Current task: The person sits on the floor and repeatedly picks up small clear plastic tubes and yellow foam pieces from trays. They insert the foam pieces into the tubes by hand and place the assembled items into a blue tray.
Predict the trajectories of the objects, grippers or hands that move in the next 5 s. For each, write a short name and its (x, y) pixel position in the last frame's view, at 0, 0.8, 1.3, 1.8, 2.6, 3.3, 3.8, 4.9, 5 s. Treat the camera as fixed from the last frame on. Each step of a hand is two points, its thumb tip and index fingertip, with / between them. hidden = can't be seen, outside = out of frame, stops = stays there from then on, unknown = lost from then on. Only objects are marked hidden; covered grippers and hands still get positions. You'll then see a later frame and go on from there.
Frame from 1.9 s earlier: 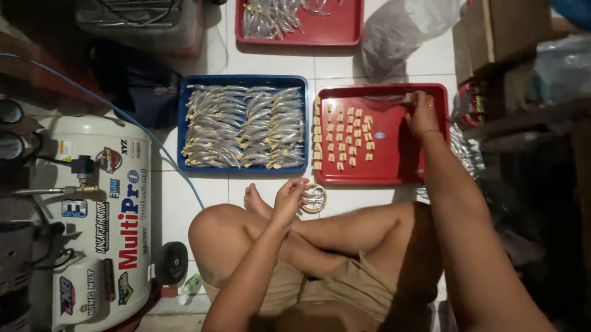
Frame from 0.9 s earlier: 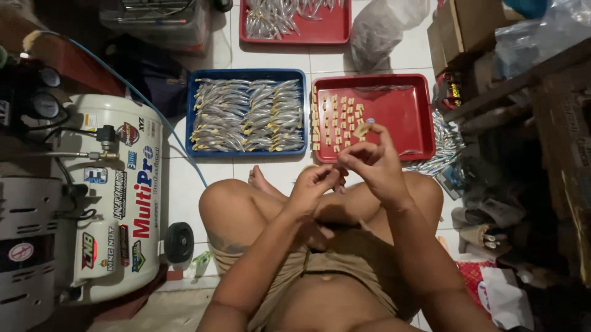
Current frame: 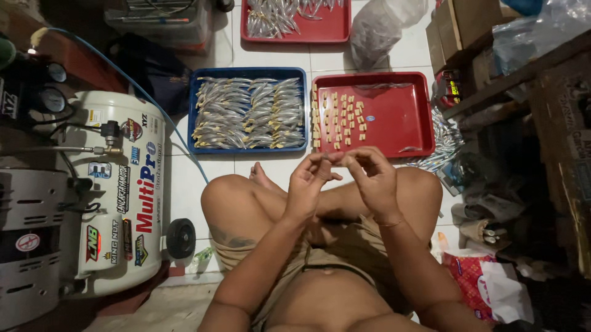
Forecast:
clear plastic lure body: (331, 161) (330, 164) (336, 182) (334, 183) (336, 183) (329, 174) (332, 183) (326, 166) (327, 166)
small yellow piece: (347, 159) (363, 150) (345, 162) (343, 162) (348, 164) (365, 157) (343, 163) (337, 150) (337, 150)
left hand: (329, 159)/(334, 155) (327, 159)/(334, 160) (334, 169)/(345, 172) (335, 169)/(345, 174) (336, 168)/(344, 172) (327, 161)/(338, 168) (335, 168)/(346, 174) (332, 165)/(334, 158) (332, 165)/(334, 158)
right hand: (347, 159)/(349, 153) (362, 151)/(364, 138) (343, 158)/(343, 151) (342, 159)/(343, 151) (350, 160)/(350, 157) (365, 158)/(368, 148) (342, 161)/(344, 153) (343, 164)/(344, 165) (346, 166)/(344, 168)

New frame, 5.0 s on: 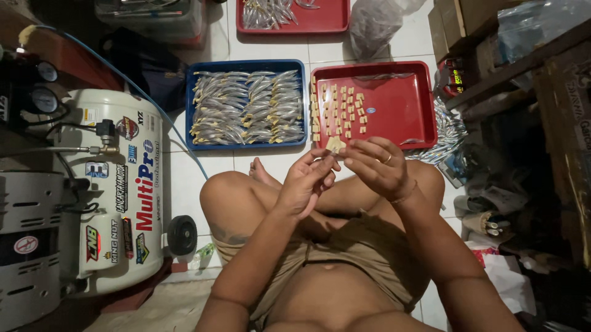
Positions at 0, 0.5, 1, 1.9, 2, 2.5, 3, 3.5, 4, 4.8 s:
clear plastic lure body: (325, 160) (324, 164) (325, 165) (328, 170) (329, 169) (328, 167) (330, 167) (331, 164) (333, 164) (332, 177)
small yellow piece: (335, 145) (338, 146) (341, 149) (341, 153) (344, 151) (344, 151) (346, 152) (345, 152) (348, 151) (349, 156)
left hand: (330, 159)/(332, 153) (338, 165)/(332, 158) (341, 166)/(336, 159) (343, 166)/(335, 158) (336, 169)/(335, 158) (344, 164)/(338, 158) (341, 166)/(340, 160) (346, 167)/(342, 161) (339, 164)/(340, 160) (332, 162)/(345, 170)
right hand: (344, 161)/(342, 163) (345, 148)/(354, 152) (364, 144)/(390, 129) (339, 159)/(368, 132) (335, 157)/(363, 133) (347, 154)/(368, 142) (346, 156)/(371, 143) (344, 149)/(361, 134) (345, 158)/(364, 128) (352, 145)/(353, 118)

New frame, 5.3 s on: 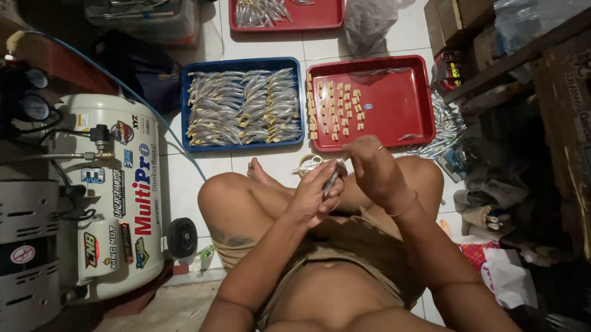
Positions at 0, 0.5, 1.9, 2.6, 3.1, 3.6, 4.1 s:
clear plastic lure body: (331, 180) (331, 167) (409, 132) stops
small yellow piece: (345, 157) (330, 149) (400, 135) stops
clear plastic lure body: (367, 72) (367, 72) (366, 76) (360, 94) (330, 160) (333, 173) (335, 172)
left hand: (333, 162)/(344, 168) (326, 153)/(331, 145) (313, 143)/(313, 140) (320, 140)/(317, 128) (319, 152)/(335, 154) (329, 167)/(341, 172) (331, 162)/(343, 172)
right hand: (348, 152)/(342, 148) (333, 172)/(332, 161) (374, 86)/(376, 78) (366, 99)/(363, 95) (331, 162)/(334, 154) (339, 170)/(343, 166) (340, 160)/(344, 155)

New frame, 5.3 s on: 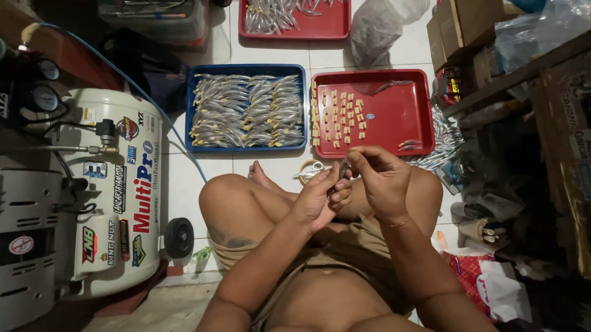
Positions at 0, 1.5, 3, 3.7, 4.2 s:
clear plastic lure body: (343, 170) (335, 155) (334, 170) (338, 185) (338, 185)
small yellow piece: (362, 135) (362, 135) (360, 151) (347, 163) (345, 164)
left hand: (337, 162)/(351, 171) (328, 155)/(336, 158) (328, 162)/(342, 164) (335, 172)/(349, 175) (336, 174)/(347, 176)
right hand: (350, 152)/(351, 148) (369, 136)/(379, 137) (357, 152)/(364, 121) (346, 161)/(348, 154) (346, 161)/(348, 153)

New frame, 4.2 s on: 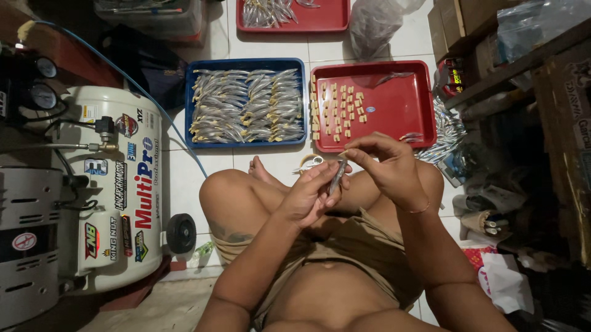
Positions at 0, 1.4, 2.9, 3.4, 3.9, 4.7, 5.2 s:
clear plastic lure body: (337, 177) (328, 162) (328, 164) (331, 163) stops
left hand: (334, 165)/(346, 168) (337, 162)/(337, 154) (343, 164)/(337, 153) (341, 162)/(337, 151) (343, 163)/(338, 153) (345, 169)/(341, 157) (342, 168)/(345, 157)
right hand: (344, 152)/(346, 144) (349, 152)/(347, 155) (361, 142)/(363, 141) (346, 150)/(349, 151) (347, 153)/(349, 153) (346, 150)/(345, 153) (343, 156)/(342, 144)

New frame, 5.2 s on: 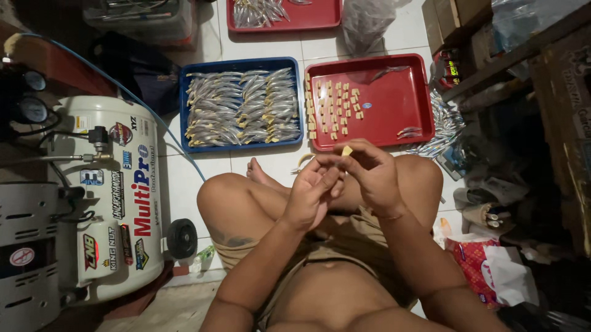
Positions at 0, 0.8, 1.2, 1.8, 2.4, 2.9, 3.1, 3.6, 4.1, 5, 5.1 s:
clear plastic lure body: (331, 168) (328, 181) (331, 183) (333, 168) (335, 177) (343, 167) (343, 164) (345, 148) (415, 130) (409, 133) (409, 133)
small yellow piece: (347, 151) (345, 156) (349, 159) (333, 152) (330, 158) (328, 156) (328, 156) (330, 145) (403, 132) stops
clear plastic lure body: (379, 75) (379, 75) (379, 75) (379, 75) (379, 75) (379, 75) (379, 75) (379, 75) (379, 75) (375, 89) (360, 96)
left hand: (338, 170)/(340, 158) (329, 165)/(343, 168) (331, 169)/(345, 170) (327, 159)/(336, 157) (330, 157)/(337, 154) (321, 156)/(321, 142) (323, 151)/(324, 147) (326, 143)/(329, 144) (299, 147)/(306, 150) (309, 139)/(311, 140) (315, 139)/(316, 134)
right hand: (339, 158)/(338, 145) (345, 144)/(341, 156) (346, 157)/(345, 152) (330, 174)/(327, 169) (335, 190)/(334, 187) (340, 177)/(349, 167) (340, 168)/(345, 159) (347, 151)/(348, 146) (414, 118)/(416, 117) (387, 95)/(382, 87) (382, 110)/(369, 106)

